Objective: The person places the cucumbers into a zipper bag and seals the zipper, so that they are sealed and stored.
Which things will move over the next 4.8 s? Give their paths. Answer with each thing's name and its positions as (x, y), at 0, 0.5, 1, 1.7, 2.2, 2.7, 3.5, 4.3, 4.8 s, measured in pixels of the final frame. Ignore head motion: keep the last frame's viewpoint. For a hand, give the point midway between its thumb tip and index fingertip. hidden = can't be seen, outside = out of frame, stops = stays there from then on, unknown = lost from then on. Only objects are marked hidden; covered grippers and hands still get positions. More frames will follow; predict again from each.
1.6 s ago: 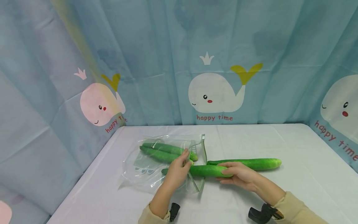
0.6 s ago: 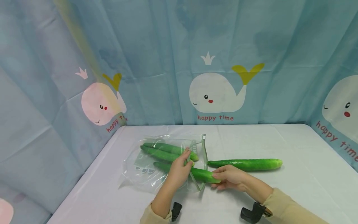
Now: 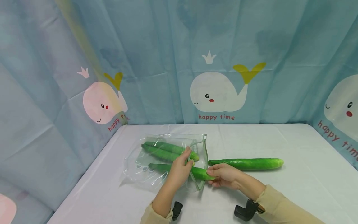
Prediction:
green cucumber: (183, 170) (182, 169) (175, 166) (168, 165) (166, 165) (162, 165) stops
right hand: (202, 174) (199, 173) (194, 171) (186, 173) (184, 172) (187, 172) (220, 165) (249, 161) (251, 165)

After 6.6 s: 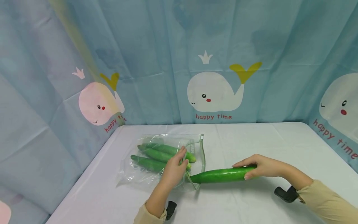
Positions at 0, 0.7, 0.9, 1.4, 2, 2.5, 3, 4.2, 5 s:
green cucumber: (224, 175) (212, 180) (209, 180) (204, 180) (195, 181) (186, 180) (178, 181) (162, 179) (158, 178)
right hand: (237, 174) (221, 177) (217, 177) (216, 181) (209, 176) (202, 178) (198, 180) (188, 182) (200, 170)

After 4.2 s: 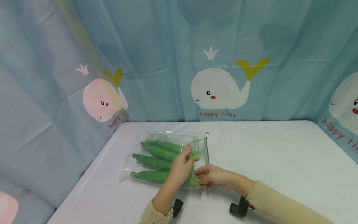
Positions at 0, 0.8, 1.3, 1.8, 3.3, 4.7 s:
left hand: (190, 152) (190, 155) (193, 156) (200, 157) (195, 127) (196, 128)
right hand: (191, 180) (204, 168) (204, 157) (203, 136) (199, 132) (196, 135)

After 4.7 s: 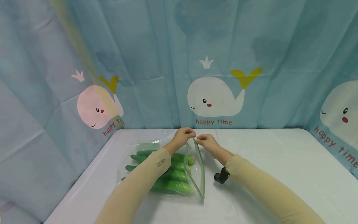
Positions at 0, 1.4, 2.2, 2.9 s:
left hand: (192, 135) (189, 129) (187, 127) (186, 127)
right hand: (193, 141) (194, 152) (196, 164) (199, 177)

